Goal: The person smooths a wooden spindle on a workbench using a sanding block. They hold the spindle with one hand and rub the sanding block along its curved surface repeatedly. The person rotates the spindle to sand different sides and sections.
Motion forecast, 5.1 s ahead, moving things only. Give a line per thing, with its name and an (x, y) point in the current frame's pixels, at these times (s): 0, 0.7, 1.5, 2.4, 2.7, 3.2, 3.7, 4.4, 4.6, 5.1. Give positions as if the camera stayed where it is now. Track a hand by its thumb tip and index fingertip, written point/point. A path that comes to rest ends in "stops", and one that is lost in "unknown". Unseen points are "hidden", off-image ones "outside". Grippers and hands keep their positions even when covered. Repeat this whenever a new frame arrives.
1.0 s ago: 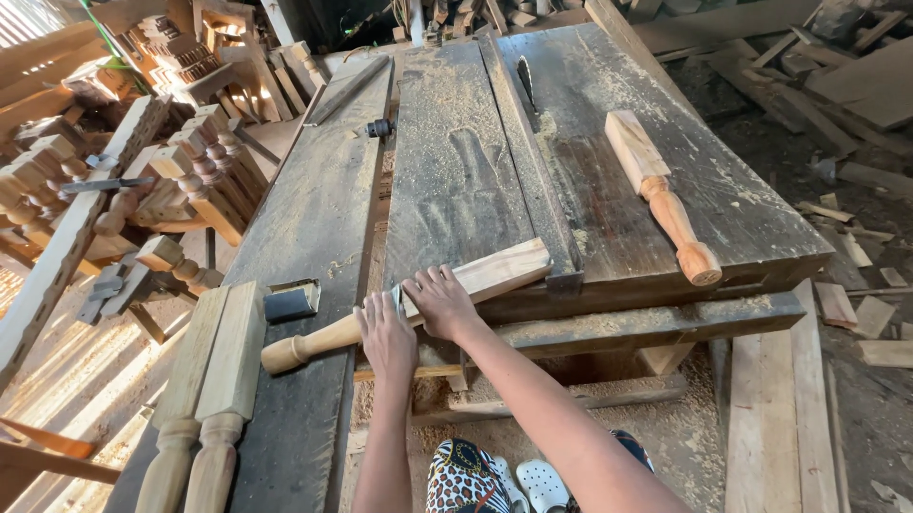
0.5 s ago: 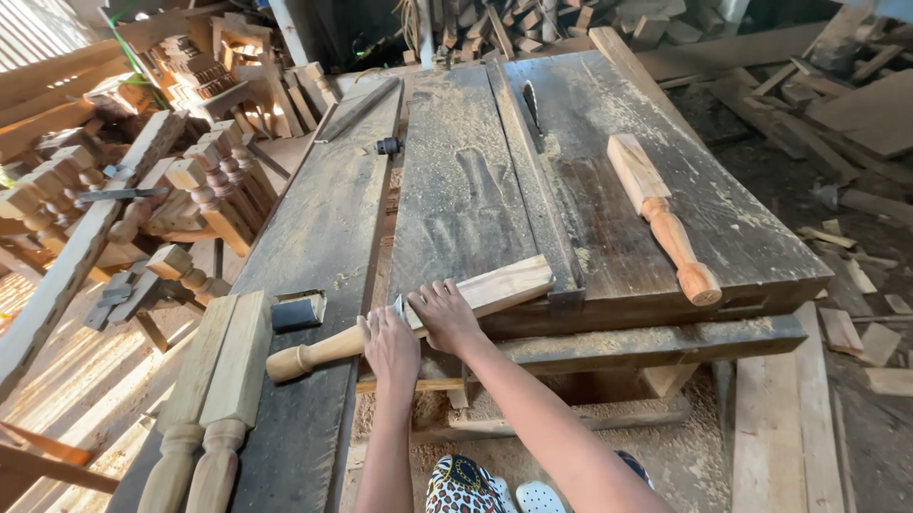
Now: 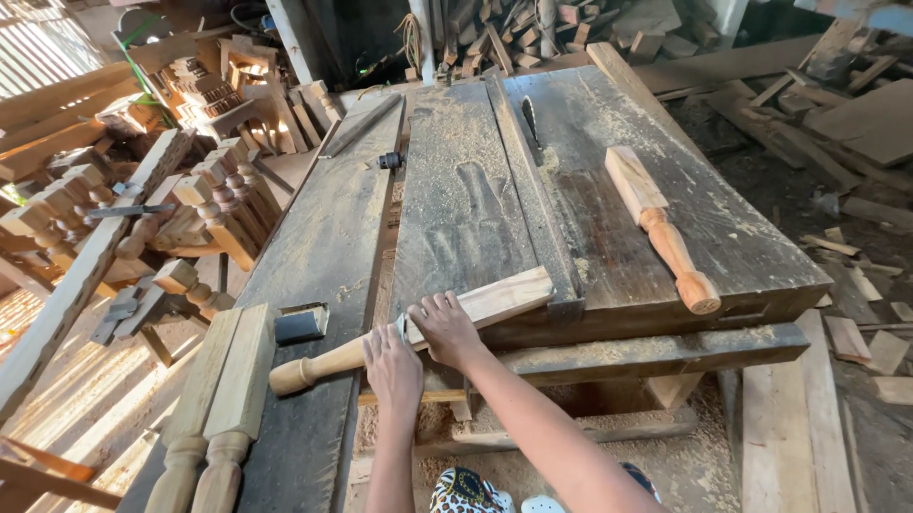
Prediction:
small blue-green sanding block: (401, 328) (399, 312) (401, 322) (402, 327) (405, 342) (406, 348) (409, 347) (402, 343) (393, 319) (383, 358)
left hand: (402, 336)/(388, 325) (398, 319)/(392, 317) (403, 332)/(386, 315) (405, 334)/(391, 314) (408, 358)/(391, 332) (411, 365)/(391, 340) (407, 365)/(393, 337) (401, 357)/(387, 337) (393, 317)/(392, 326) (387, 364)/(376, 344)
right hand: (435, 331)/(414, 307) (438, 331)/(417, 304) (438, 332)/(412, 298) (439, 351)/(418, 312) (433, 346)/(414, 305) (438, 346)/(417, 307) (442, 350)/(419, 311) (434, 344)/(416, 315) (441, 359)/(416, 310) (431, 335)/(418, 310)

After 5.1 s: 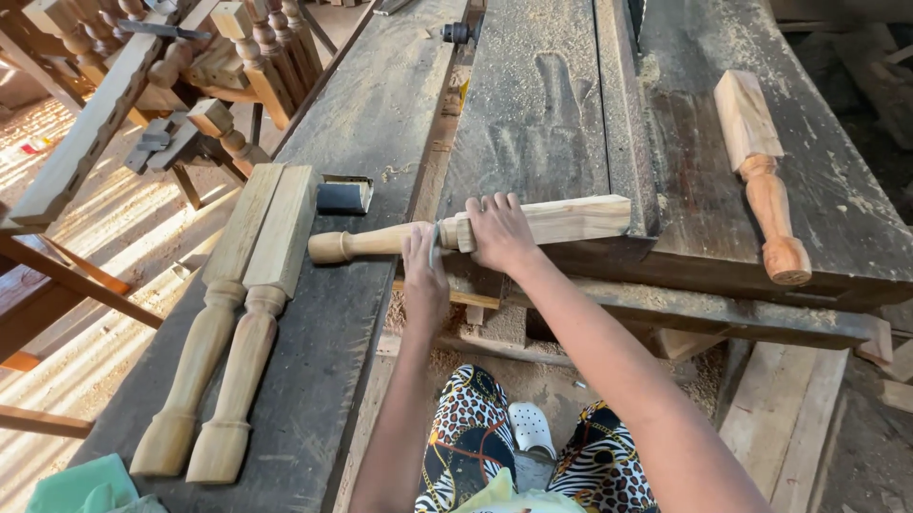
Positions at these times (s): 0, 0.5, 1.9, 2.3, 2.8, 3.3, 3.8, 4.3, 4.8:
small blue-green sanding block: (434, 244) (455, 241) (456, 238) (456, 214) (452, 226) (451, 246) (433, 318) (419, 317) (410, 305)
left hand: (437, 250)/(429, 229) (452, 250)/(442, 226) (449, 253)/(442, 225) (443, 224)/(446, 229) (443, 234)/(441, 218) (452, 263)/(444, 240) (435, 331)/(425, 307) (421, 321)/(416, 303) (414, 307)/(409, 287)
right hand: (484, 234)/(477, 204) (485, 246)/(469, 210) (486, 249)/(469, 211) (480, 254)/(471, 215) (485, 244)/(467, 206) (482, 242)/(468, 208) (454, 267)/(426, 210) (439, 246)/(440, 217) (450, 252)/(439, 216)

